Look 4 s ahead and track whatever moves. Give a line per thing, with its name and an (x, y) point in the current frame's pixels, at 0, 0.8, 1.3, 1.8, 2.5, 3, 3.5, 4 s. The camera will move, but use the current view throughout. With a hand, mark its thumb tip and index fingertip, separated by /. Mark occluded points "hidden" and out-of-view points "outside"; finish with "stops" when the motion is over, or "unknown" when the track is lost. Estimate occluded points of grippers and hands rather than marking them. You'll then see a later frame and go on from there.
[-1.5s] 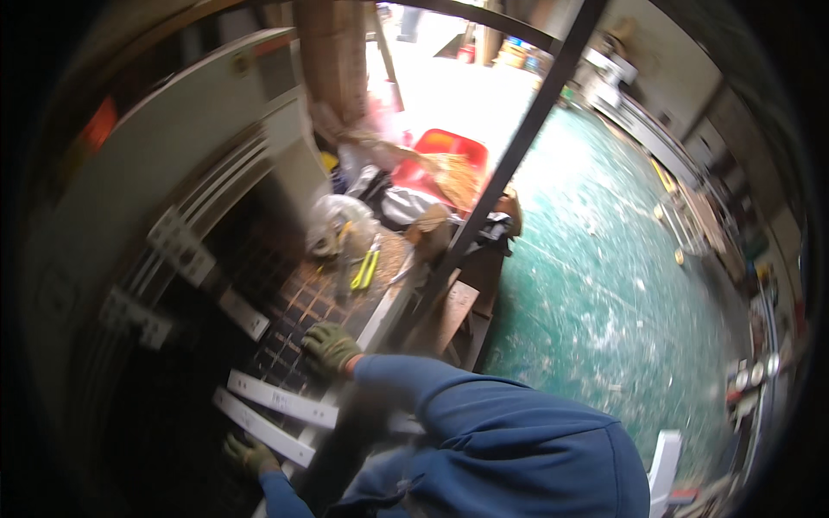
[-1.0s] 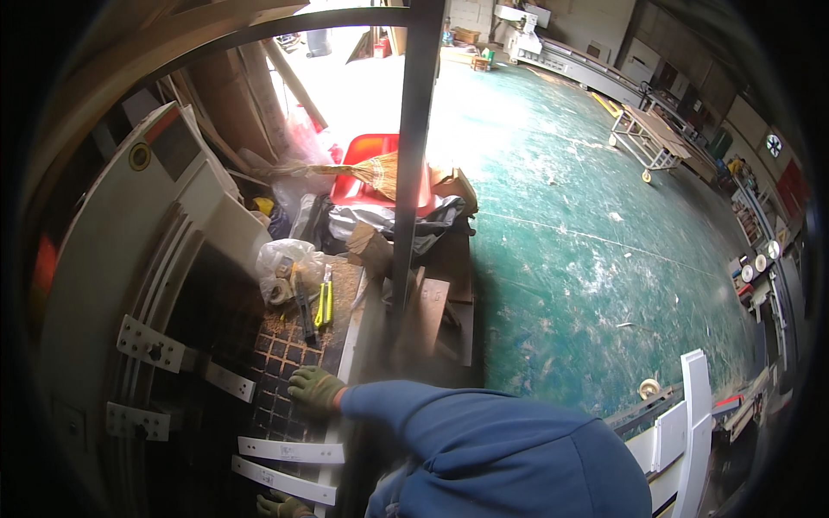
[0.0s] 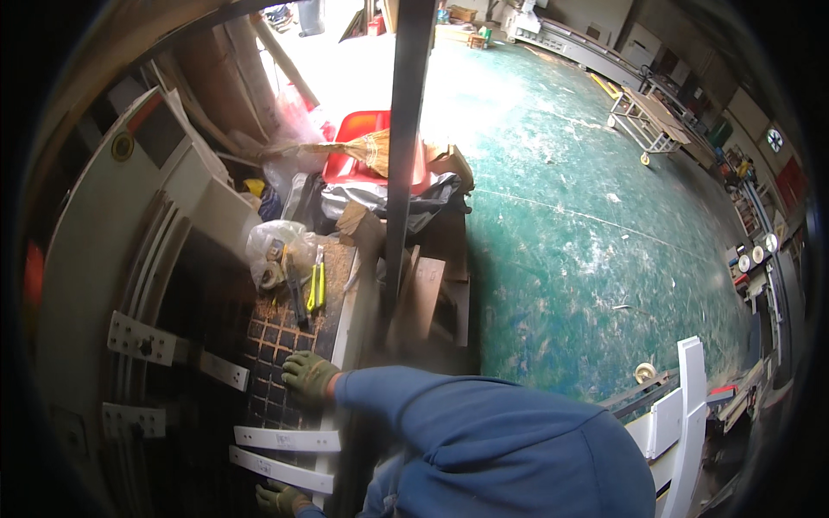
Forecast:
left hand: (267, 481)/(257, 487) (278, 478)/(264, 484) (278, 475)/(264, 482) (278, 474)/(264, 481) (279, 473)/(263, 480) (280, 470)/(264, 477) (279, 472)/(264, 479) (279, 477)/(263, 484)

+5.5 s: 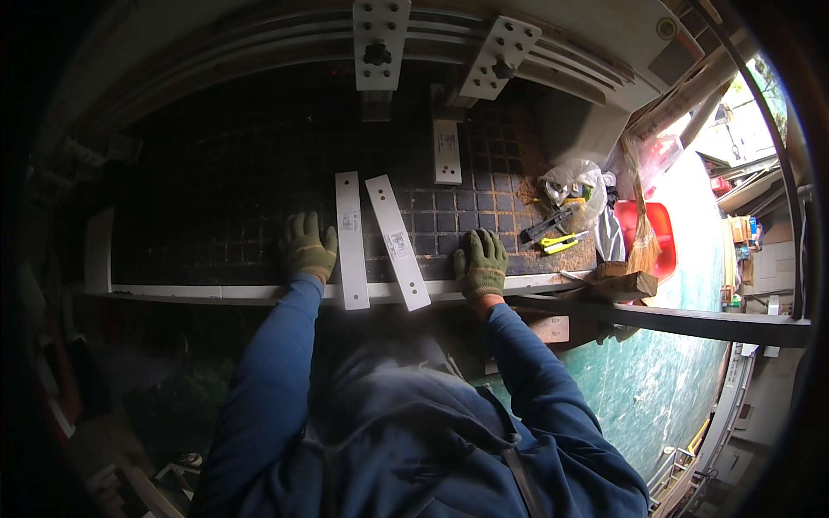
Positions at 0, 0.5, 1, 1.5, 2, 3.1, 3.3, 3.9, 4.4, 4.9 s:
white drilled board: (446, 135) (446, 135) (446, 135) (446, 135) (446, 135) (460, 194) (469, 193) (455, 183) (449, 147) (452, 140)

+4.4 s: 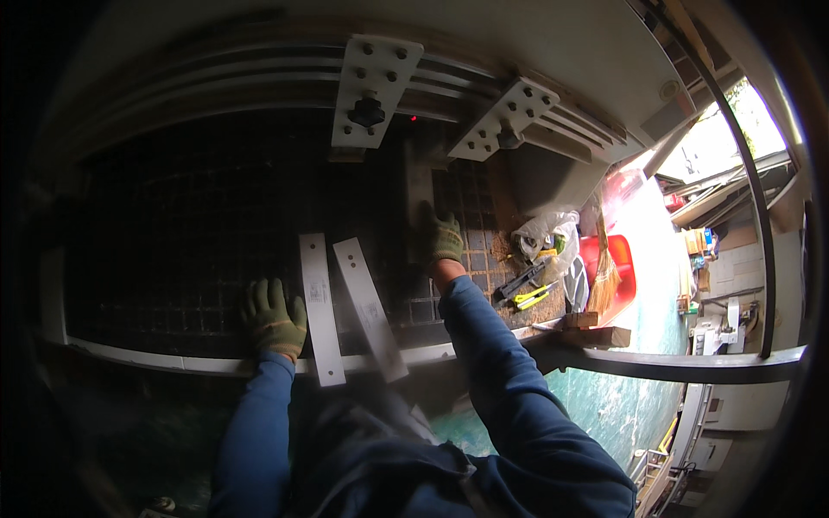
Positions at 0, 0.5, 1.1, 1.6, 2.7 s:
white drilled board: (420, 198) (421, 189) (419, 193) (441, 211) (441, 211)
right hand: (409, 229)/(425, 203) (410, 215)/(425, 189) (415, 222)/(438, 196) (407, 120)/(425, 71) (440, 271)/(454, 246)

